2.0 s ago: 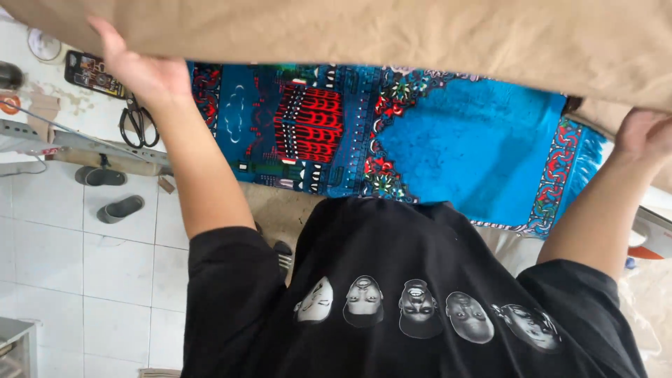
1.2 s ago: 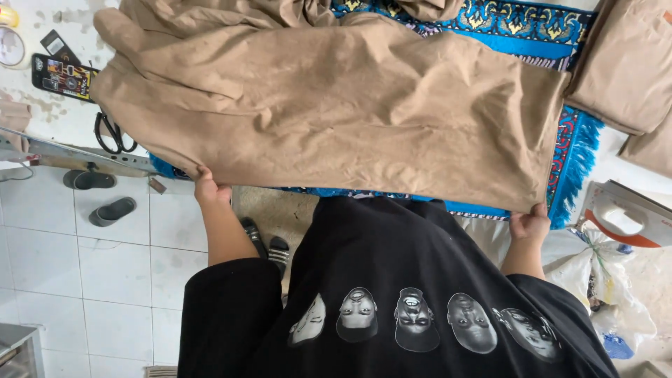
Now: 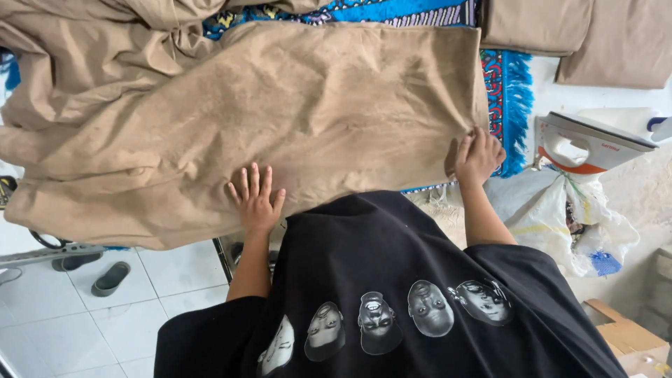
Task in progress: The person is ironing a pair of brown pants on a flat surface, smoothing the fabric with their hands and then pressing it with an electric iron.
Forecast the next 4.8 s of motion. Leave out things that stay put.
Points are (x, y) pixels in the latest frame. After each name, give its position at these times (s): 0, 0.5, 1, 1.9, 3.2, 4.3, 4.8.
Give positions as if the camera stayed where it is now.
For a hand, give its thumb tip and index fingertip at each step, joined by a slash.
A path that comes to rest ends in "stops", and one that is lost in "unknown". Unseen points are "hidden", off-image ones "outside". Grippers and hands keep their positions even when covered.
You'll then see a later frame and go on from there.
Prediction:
brown pants: (262, 131) (271, 116) (271, 116) (271, 116) (271, 116) (286, 112) (298, 120)
left hand: (284, 188)/(269, 166) (282, 190)/(267, 167) (283, 189)/(266, 166) (211, 59)/(212, 36) (307, 174)/(299, 152) (331, 184)/(329, 164) (424, 108)/(429, 102)
right hand: (465, 133)/(477, 120) (501, 31)/(495, 32) (479, 36)/(476, 27) (455, 104)/(480, 88) (393, 124)/(404, 98) (480, 162)/(486, 164) (477, 170)/(486, 170)

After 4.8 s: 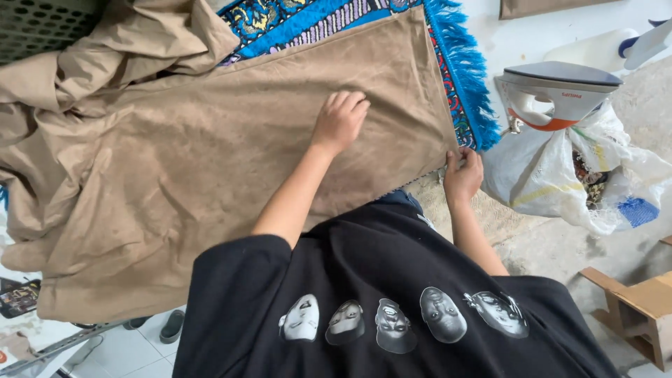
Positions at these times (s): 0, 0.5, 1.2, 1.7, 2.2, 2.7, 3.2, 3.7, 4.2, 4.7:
brown pants: (236, 168) (245, 157) (260, 140) (237, 152) (220, 192) (225, 195) (219, 197) (208, 202) stops
white electric iron with orange handle: (554, 97) (554, 97) (554, 97) (554, 97) (554, 97) (554, 97) (520, 115) (303, 179) (254, 105) (328, 204)
left hand: (364, 112)/(367, 104) (410, 33)/(419, 38) (433, 21)/outside (346, 200)/(345, 176) (218, 263)/(204, 285) (214, 285)/(214, 276) (196, 289)/(200, 279) (194, 282)/(201, 283) (194, 277)/(201, 279) (203, 277)/(208, 280)
right hand: (450, 152)/(460, 151) (455, 145)/(453, 154) (466, 140)/(481, 134) (411, 127)/(426, 100) (434, 131)/(444, 118) (508, 114)/(555, 113) (522, 106)/(530, 120) (306, 188)/(320, 181) (244, 102)/(261, 97) (332, 215)/(346, 210)

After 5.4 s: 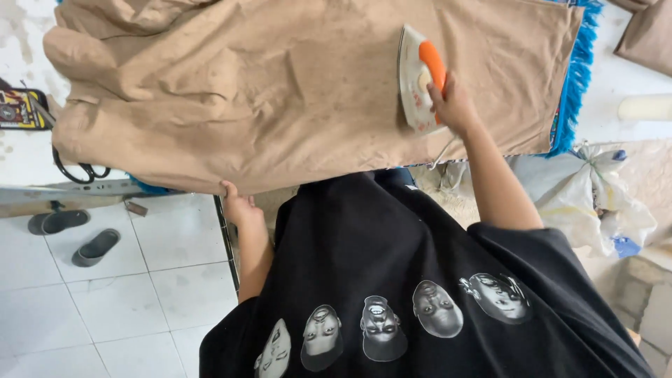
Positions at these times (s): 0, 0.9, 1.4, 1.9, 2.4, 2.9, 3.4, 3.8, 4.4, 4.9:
brown pants: (299, 89) (347, 68) (347, 68) (347, 68) (347, 68) (347, 68) (347, 68) (362, 66) (477, 71) (477, 71)
white electric iron with orange handle: (422, 79) (451, 61) (490, 117) (514, 125) (517, 124) (489, 126) (440, 116) (440, 116) (440, 116) (476, 114)
left hand: (223, 177)/(235, 189) (355, 158)/(343, 129) (352, 155)/(337, 126) (384, 147)/(379, 117) (416, 166)/(427, 134) (403, 166)/(406, 128) (398, 168)/(389, 124) (397, 168)/(390, 124) stops
right hand: (430, 83)/(437, 85) (455, 50)/(461, 44) (495, 128)/(504, 125) (515, 130)/(525, 133) (518, 133)/(529, 134) (492, 144)/(500, 133) (524, 121)/(534, 125) (527, 143)/(529, 148) (483, 123)/(499, 108) (484, 135)/(497, 121)

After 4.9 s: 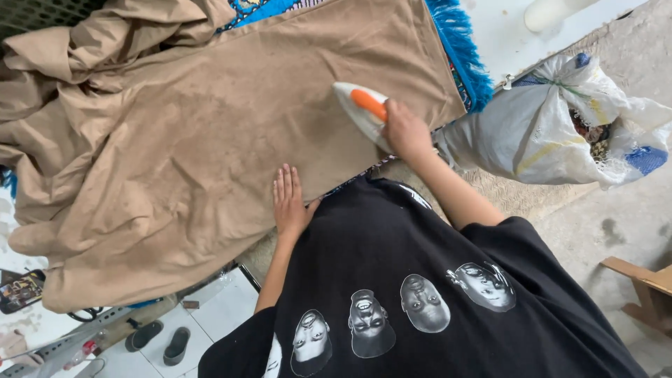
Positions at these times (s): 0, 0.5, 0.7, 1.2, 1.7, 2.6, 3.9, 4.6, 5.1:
white electric iron with orange handle: (370, 113) (440, 92) (444, 88) (405, 100) (410, 117) (399, 124) (412, 79) (426, 66) (395, 107)
left hand: (319, 201)/(293, 167) (316, 199)/(295, 167) (313, 203)/(298, 169) (297, 176)/(271, 154) (296, 179)/(271, 156) (279, 197)/(250, 181) stops
right hand: (389, 129)/(390, 111) (456, 103)/(466, 92) (459, 94)/(470, 85) (427, 102)/(429, 94) (425, 114)/(421, 103) (413, 121)/(406, 114) (432, 80)/(433, 75) (425, 67)/(438, 52) (401, 116)/(408, 98)

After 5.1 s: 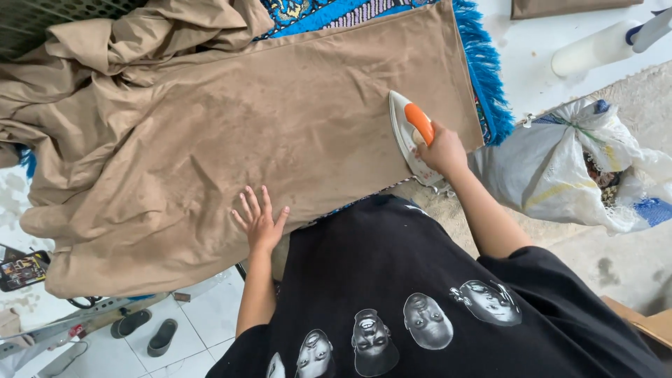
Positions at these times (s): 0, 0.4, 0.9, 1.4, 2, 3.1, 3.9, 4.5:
white electric iron with orange handle: (415, 133) (446, 50) (385, 127) (412, 62) (342, 74) (387, 63) (375, 44) (400, 115)
right hand: (419, 143)/(428, 126) (456, 55)/(457, 44) (396, 140)/(404, 126) (415, 63)/(416, 49) (349, 80)/(357, 60) (388, 74)/(398, 57) (389, 49)/(383, 36) (406, 125)/(414, 112)

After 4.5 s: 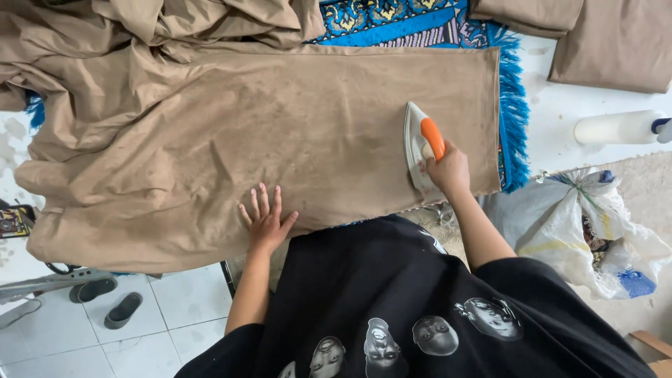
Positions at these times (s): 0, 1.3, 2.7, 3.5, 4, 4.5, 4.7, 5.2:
white electric iron with orange handle: (425, 147) (426, 153) (431, 145) (430, 156) (435, 63) (437, 143) (446, 173) (458, 61)
left hand: (297, 212)/(277, 186) (323, 163)/(309, 139) (320, 163)/(306, 137) stops
right hand: (430, 158)/(439, 147) (423, 156)/(432, 157) (437, 154)/(442, 153) (439, 163)/(445, 167) (442, 68)/(445, 64) (444, 154)/(449, 155) (453, 181)/(460, 183) (468, 64)/(472, 58)

